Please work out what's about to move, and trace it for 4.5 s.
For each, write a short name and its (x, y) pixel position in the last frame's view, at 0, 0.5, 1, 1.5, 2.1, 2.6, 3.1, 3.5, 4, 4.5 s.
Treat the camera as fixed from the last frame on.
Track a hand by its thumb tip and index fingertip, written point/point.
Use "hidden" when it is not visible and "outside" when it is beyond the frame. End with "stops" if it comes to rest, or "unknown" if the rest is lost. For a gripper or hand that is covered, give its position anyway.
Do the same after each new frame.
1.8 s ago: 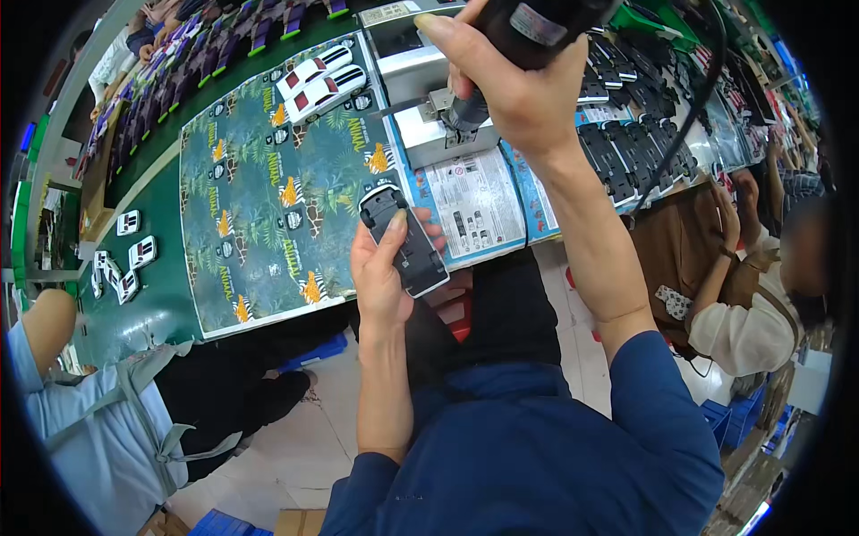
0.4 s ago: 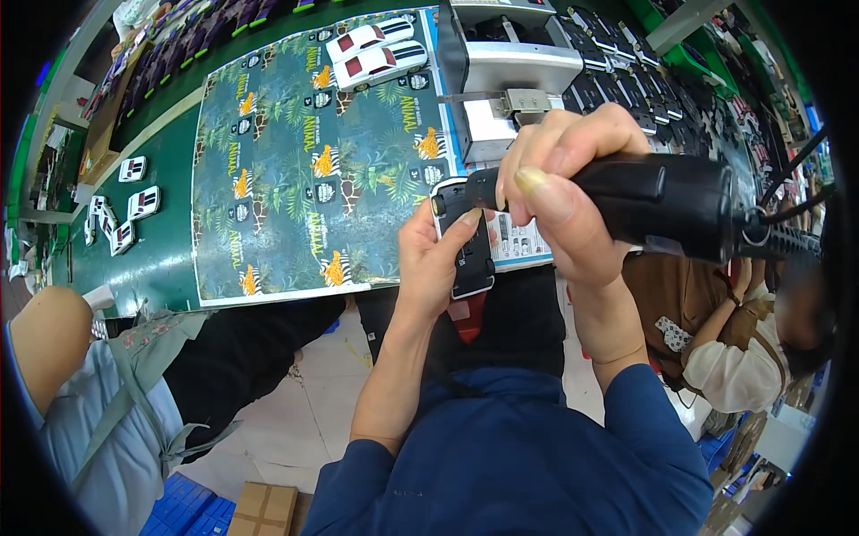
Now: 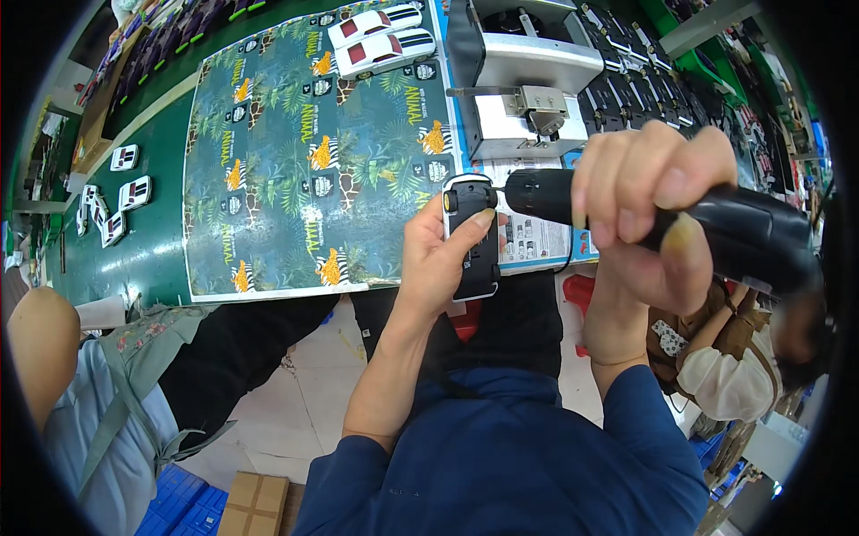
black electric screwdriver: (664, 221) (630, 218) (651, 225) (675, 102) (685, 109) (708, 123) (641, 99) (653, 260) (628, 238) (614, 226)
white toy car with black underside: (471, 237) (470, 243) (477, 249) (453, 238) (452, 236) (454, 233) (446, 236) (440, 229) (437, 223) (425, 223)
left hand: (487, 216)/(488, 202) (484, 222)/(486, 205) (486, 220)/(486, 204) (456, 236)/(439, 173) (452, 232)/(427, 168) (456, 230)/(445, 180) (451, 230)/(438, 182) (448, 216)/(436, 175) (445, 211)/(442, 173) (438, 199)/(449, 175)
right hand: (682, 243)/(669, 181) (582, 217)/(598, 186) (584, 214)/(600, 191) (605, 56)/(605, 70) (624, 50)/(632, 69) (673, 92)/(677, 95) (590, 47)/(592, 73) (592, 250)/(585, 240) (512, 261)/(542, 239) (516, 263)/(542, 233)

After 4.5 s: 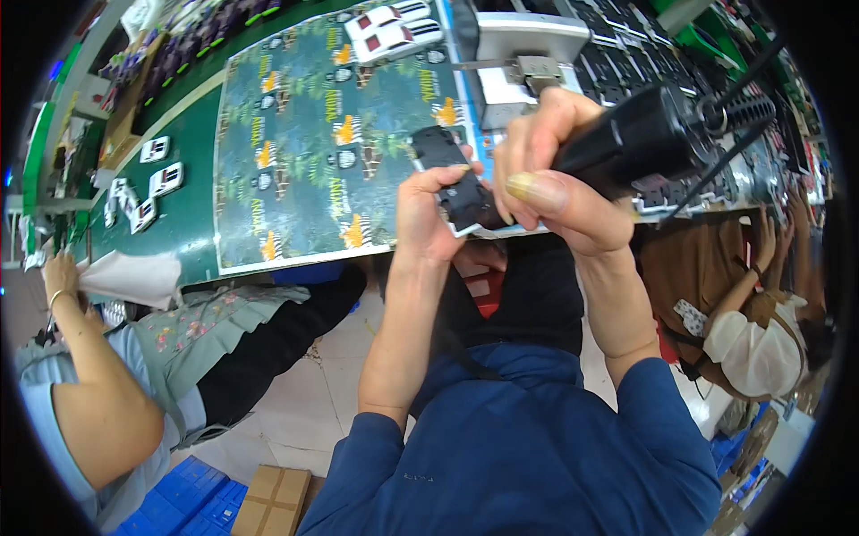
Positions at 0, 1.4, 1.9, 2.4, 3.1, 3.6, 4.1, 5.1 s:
black electric screwdriver: (611, 150) (656, 197) (762, 294) (761, 317) (736, 109) (619, 19) (679, 118) (630, 123)
white toy car with black underside: (451, 180) (159, 185) stops
white toy car with black underside: hidden hidden (617, 164) (617, 164) (498, 200) (496, 201) (504, 205) (506, 210)
left hand: (464, 166)/(474, 147) (187, 193)/(168, 181) (557, 181)/(552, 161) (626, 182)/(593, 125) (494, 174)/(494, 160) (500, 173)/(500, 159) (510, 177)/(506, 162) (513, 182)/(508, 164)
right hand: (528, 184)/(549, 163) (673, 219)/(659, 174) (768, 349)/(776, 291) (767, 345)/(777, 300) (714, 74)/(707, 56) outside/(565, 14) (628, 90)/(626, 85) (523, 127)/(548, 118)

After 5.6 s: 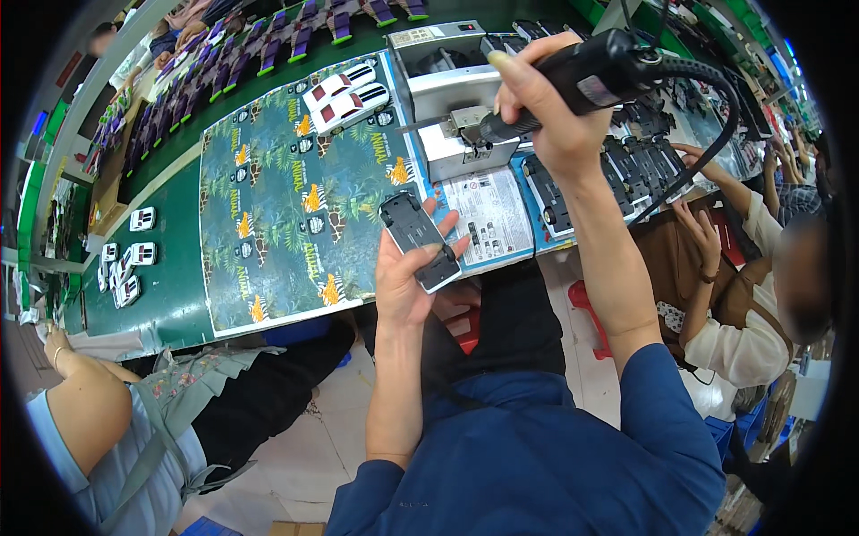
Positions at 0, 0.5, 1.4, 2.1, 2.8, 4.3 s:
black electric screwdriver: (564, 86) (549, 118) (513, 184) (616, 249) (582, 208) (745, 289)
white toy car with black underside: (420, 243) (417, 235) (412, 237) (272, 234) (160, 249) (458, 274)
left hand: (435, 252)/(413, 200) (427, 242)/(407, 198) (426, 240)/(418, 191) (330, 228)/(312, 184) (197, 237)/(176, 231) (558, 210)/(514, 158)
right hand: (501, 67)/(511, 74) (486, 101)/(492, 119) (427, 242)/(453, 220) (616, 276)/(599, 226) (589, 254)/(580, 212) (733, 353)/(739, 302)

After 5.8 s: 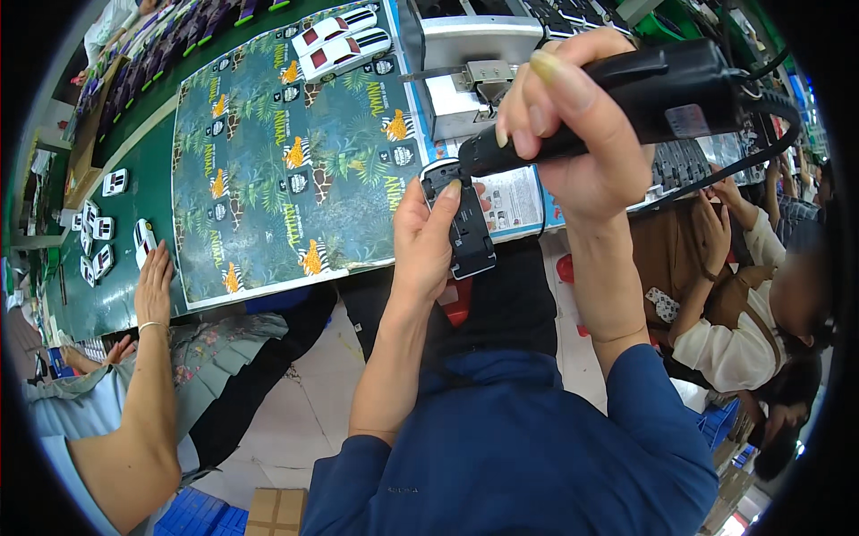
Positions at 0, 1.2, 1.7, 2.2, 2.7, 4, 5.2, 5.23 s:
black electric screwdriver: (611, 107) (636, 102) (577, 21) (615, 164) (583, 155) (610, 210) (742, 292) (744, 294)
white toy car with black underside: (459, 217) (423, 219) (429, 205) (428, 203) (432, 210) (124, 225) (93, 268) (93, 268)
left hand: (454, 185)/(458, 174) (415, 185)/(432, 173) (436, 213)/(416, 164) (438, 202)/(415, 154) (436, 201)/(423, 152) (174, 205)/(145, 203) (570, 165)/(538, 124) (570, 167)/(538, 123)
right hand: (570, 81)/(552, 72) (659, 78)/(634, 66) outside/(520, 12) (551, 168)/(542, 157) (470, 213)/(504, 181) (653, 200)/(627, 168) (747, 339)/(751, 288) (747, 338)/(752, 288)

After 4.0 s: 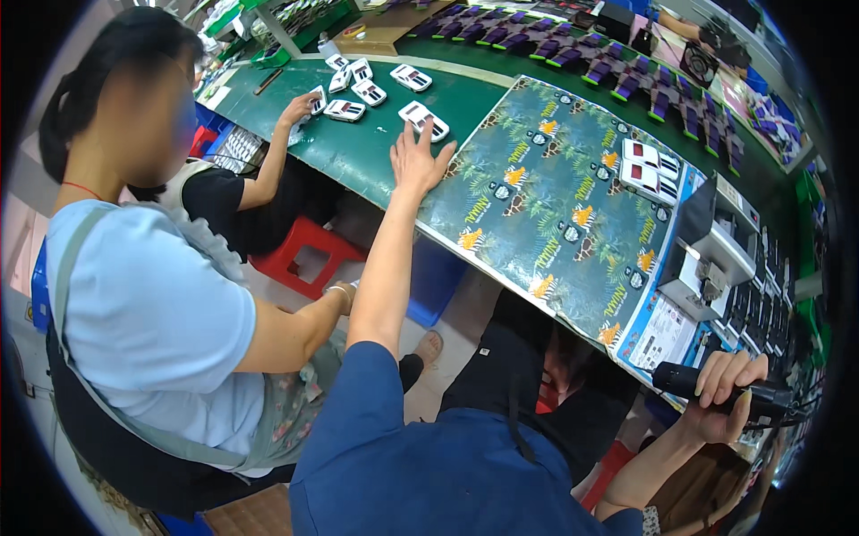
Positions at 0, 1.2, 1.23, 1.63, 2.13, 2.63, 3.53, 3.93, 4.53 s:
black electric screwdriver: (725, 393) (744, 483) (743, 486) (755, 478) (776, 312) (766, 339) (740, 346) (741, 344) (775, 291)
white toy car with black underside: (424, 121) (357, 114) stops
white toy car with black underside: hidden (698, 373) (698, 373) (694, 377) (621, 321) (630, 331) (632, 343) (632, 338) (618, 320)
left hand: (451, 148)/(430, 121) (702, 370)/(707, 330) (701, 372)/(708, 329) (697, 386)/(703, 345) (629, 298)/(633, 288) (646, 321)/(651, 310) (651, 337)/(655, 322) (648, 329)/(651, 315) (621, 330)/(639, 282)
right hand: (745, 397)/(743, 378) (729, 513)/(749, 484) (729, 514)/(749, 486) unknown

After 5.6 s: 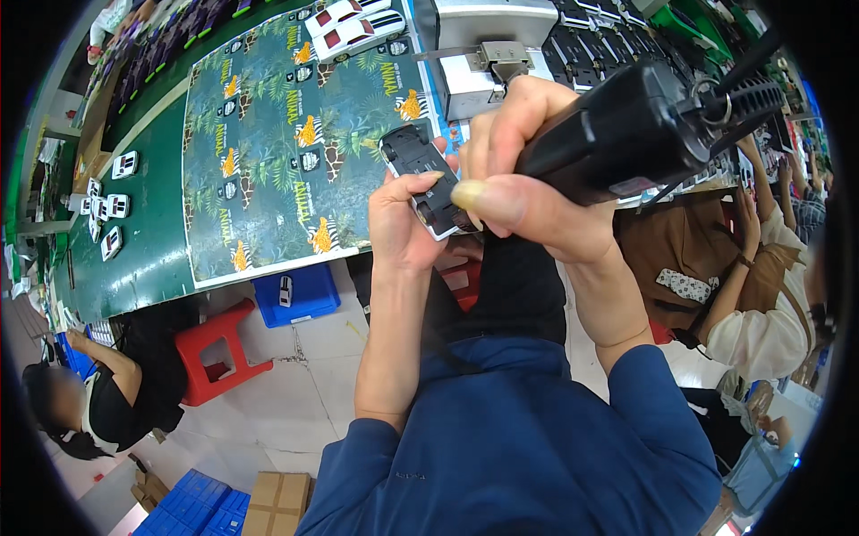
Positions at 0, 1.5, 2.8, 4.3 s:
black electric screwdriver: (601, 141) (581, 95) (592, 84) (710, 341)
white toy car with black underside: (425, 181) (492, 196) (494, 199) (442, 176)
left hand: (430, 179)/(427, 139) (459, 126)/(509, 123) (374, 150)/(516, 159) (384, 139)/(457, 137)
right hand: (470, 188)/(509, 163) (505, 107)/(504, 71) (510, 85)/(514, 84) (627, 444)/(662, 375)

